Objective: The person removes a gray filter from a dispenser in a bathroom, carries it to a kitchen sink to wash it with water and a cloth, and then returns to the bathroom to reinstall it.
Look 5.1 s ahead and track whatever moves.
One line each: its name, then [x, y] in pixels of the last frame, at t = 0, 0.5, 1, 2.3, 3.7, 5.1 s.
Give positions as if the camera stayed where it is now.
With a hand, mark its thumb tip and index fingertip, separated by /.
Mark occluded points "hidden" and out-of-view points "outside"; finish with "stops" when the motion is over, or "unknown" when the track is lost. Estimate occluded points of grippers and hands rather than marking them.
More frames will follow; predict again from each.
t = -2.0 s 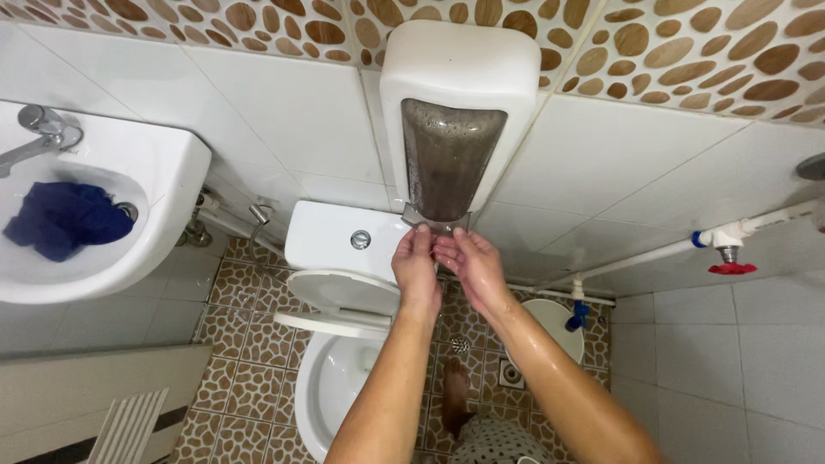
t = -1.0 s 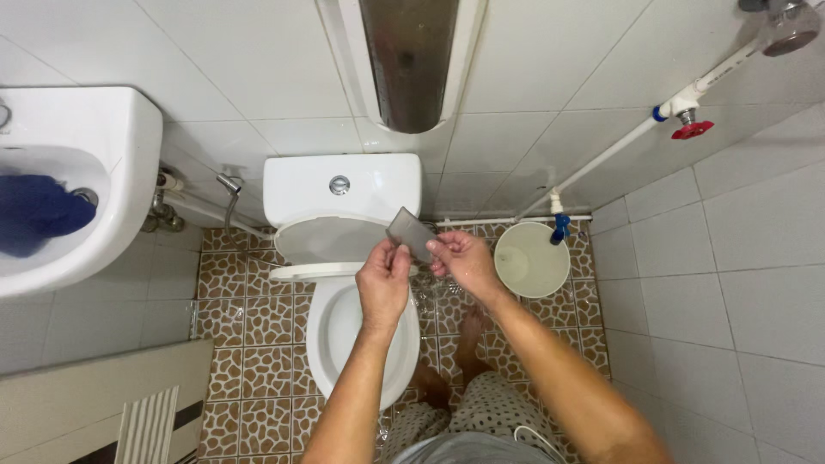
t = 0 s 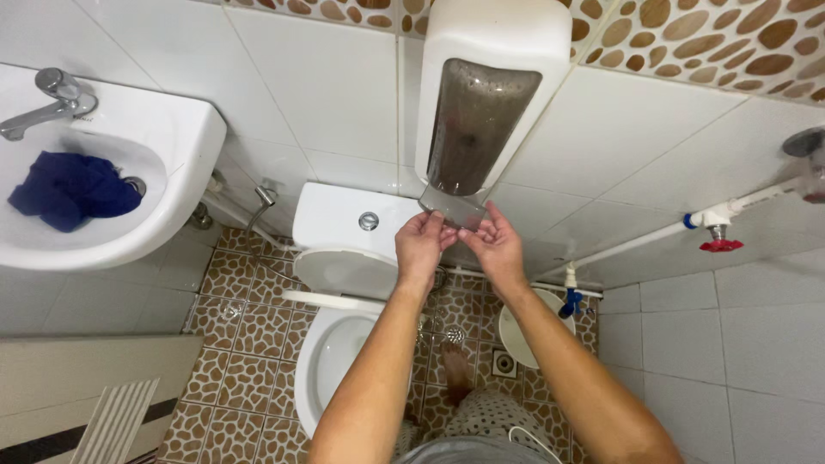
left hand: [437, 212]/[446, 214] [434, 213]/[442, 213] [438, 213]/[442, 213] [447, 199]/[405, 161] outside outside
right hand: [465, 233]/[490, 202] [466, 224]/[474, 200] [469, 225]/[484, 194] [479, 197]/[494, 176] outside outside

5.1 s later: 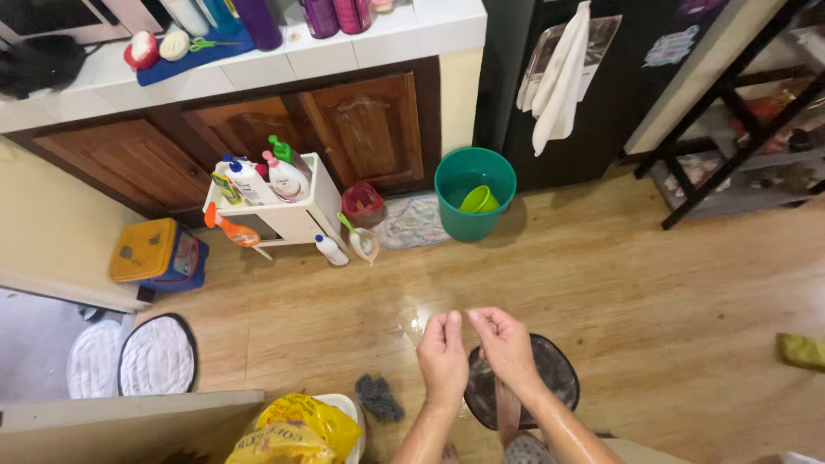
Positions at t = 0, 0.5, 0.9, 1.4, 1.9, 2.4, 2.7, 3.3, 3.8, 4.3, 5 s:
white and gray rectangular plastic holder: hidden hidden [305, 5] [305, 5] [305, 5] [305, 5] [305, 5] [302, 12] [297, 16] [302, 21] outside
purple jar with black lid: [318, 15] [318, 15] [318, 15] [318, 15] [315, 4] outside stops
pink jar with black lid: [352, 14] [352, 14] [352, 14] [352, 14] outside outside stops
pink long-handled brush: hidden [379, 4] [379, 4] [379, 4] [379, 4] outside outside stops
left hand: [453, 314]/[457, 320] [444, 197]/[450, 201] [393, 130]/[398, 137] [383, 50]/[382, 52] [329, 9]/outside outside outside outside outside outside outside
right hand: [471, 318]/[466, 321] [455, 207]/[449, 212] [407, 155]/[403, 153] [398, 67]/[398, 52] [359, 21]/outside outside outside [308, 30]/[306, 3] [308, 41]/[296, 4] [303, 35]/[299, 8] outside

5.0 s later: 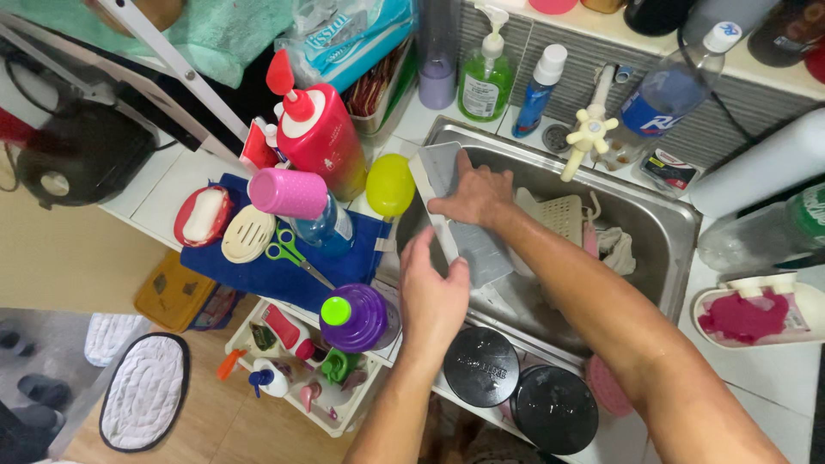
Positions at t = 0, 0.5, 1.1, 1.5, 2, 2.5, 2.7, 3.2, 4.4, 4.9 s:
white and gray rectangular plastic holder: [459, 219] [463, 188] [514, 187] [544, 208] [705, 413] outside outside outside hidden hidden
left hand: [460, 260]/[430, 231] [473, 229]/[456, 210] [510, 188]/[487, 179] [556, 202]/[499, 181] [722, 430]/[652, 316] outside outside unknown
right hand: [434, 210]/[467, 150] [452, 167]/[492, 116] [543, 244]/[552, 143] [573, 281]/[629, 174] outside/[747, 462] outside outside outside unknown

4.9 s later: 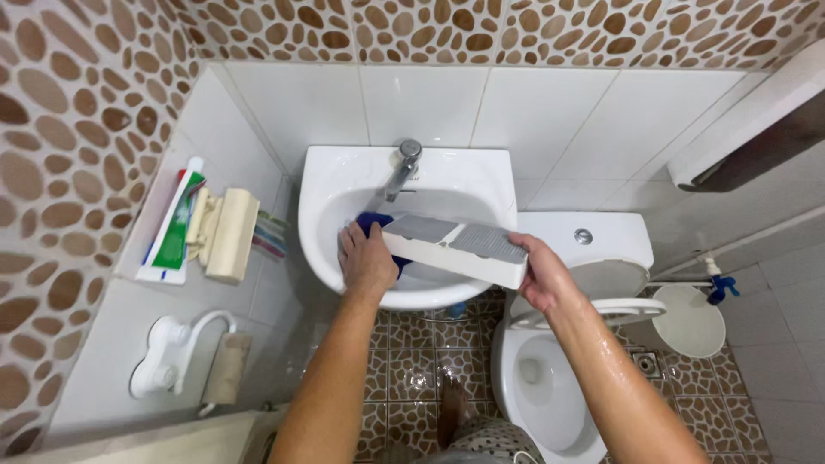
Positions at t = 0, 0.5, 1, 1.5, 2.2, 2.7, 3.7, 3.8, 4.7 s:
white and gray rectangular plastic holder: [454, 249] [439, 236] [429, 230] [443, 234] [445, 236] [425, 229] [435, 229] [438, 229] [412, 234]
dark blue cloth: [378, 232] [380, 236] [355, 220] [384, 214] [414, 209] [360, 211] [382, 212] [385, 215] [436, 231]
left hand: [387, 257]/[373, 224] [367, 217]/[365, 233] [343, 215]/[335, 212] [394, 207]/[378, 210] [428, 216]/[425, 220] [383, 202]/[364, 198] [384, 196]/[377, 201] [372, 200]/[369, 209] [478, 233]/[441, 211]
right hand: [514, 234]/[500, 240] [472, 287]/[474, 216] [453, 234]/[470, 234] [486, 232]/[482, 230] [470, 266]/[460, 222] [468, 256]/[453, 221] [458, 230]/[471, 207] [463, 224]/[482, 203] [479, 220]/[482, 225]

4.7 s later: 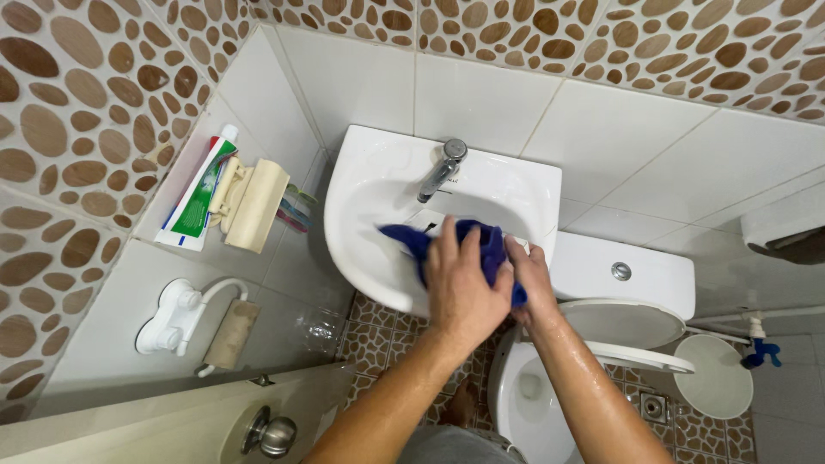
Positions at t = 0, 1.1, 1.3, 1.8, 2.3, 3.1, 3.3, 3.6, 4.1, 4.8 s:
white and gray rectangular plastic holder: [438, 236] [430, 237] [441, 241] [441, 238] [441, 237] [429, 229] [431, 227] [426, 231] [420, 227] [438, 233]
dark blue cloth: [462, 251] [472, 235] [390, 208] [381, 204] [438, 221] [443, 223] [478, 225] [491, 231] [482, 221] [431, 211]
left hand: [506, 259]/[471, 227] [501, 260]/[489, 254] [399, 207]/[386, 209] [398, 217]/[380, 207] [444, 235]/[433, 227] [479, 256]/[470, 238] [473, 245]/[474, 228] [494, 255]/[498, 246] [495, 254]/[507, 238] [431, 221]/[425, 212]
right hand: [512, 238]/[514, 241] [496, 233]/[480, 240] [500, 235]/[481, 242] [504, 233]/[483, 241] [503, 231]/[481, 239] [502, 224]/[478, 228] [505, 225]/[482, 228] [498, 236]/[484, 231] [497, 224]/[484, 226] [494, 226]/[470, 232]

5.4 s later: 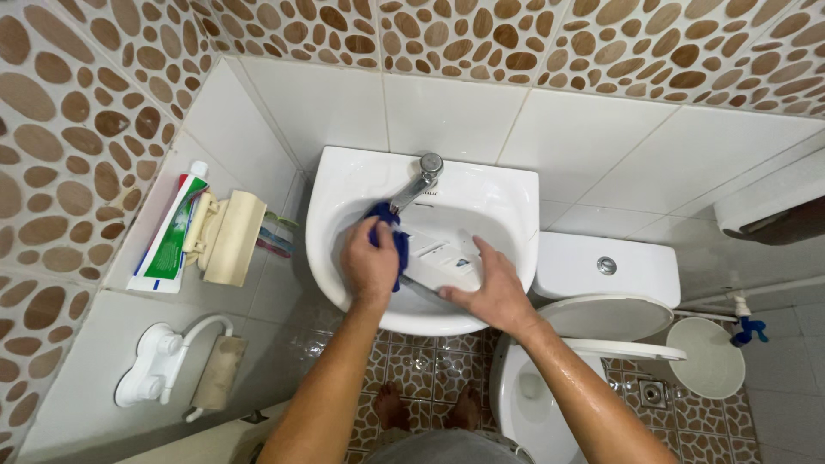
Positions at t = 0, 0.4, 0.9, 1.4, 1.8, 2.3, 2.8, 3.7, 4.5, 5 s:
white and gray rectangular plastic holder: [432, 258] [435, 265] [440, 266] [435, 263] [414, 249] [419, 250] [416, 255] [436, 251] [429, 247] [425, 245]
dark blue cloth: [388, 238] [443, 244] [453, 243] [423, 246] [356, 218] [336, 233] [336, 233] [336, 233] [336, 233] hidden
left hand: [384, 225]/[378, 218] [430, 247]/[427, 249] [443, 253]/[440, 249] [418, 246]/[414, 248] [377, 221]/[340, 208] [433, 169]/[440, 165] [416, 187]/[398, 182] [424, 220]/[432, 209] [451, 161]/[433, 169] [430, 168]/[433, 166]
right hand: [444, 290]/[480, 232] [450, 302]/[483, 233] [458, 307]/[471, 253] [466, 302]/[470, 253] [445, 288]/[439, 227] [413, 263]/[423, 225] [405, 244]/[403, 236] [423, 278]/[417, 261] [423, 278]/[416, 260] [414, 278]/[415, 262]

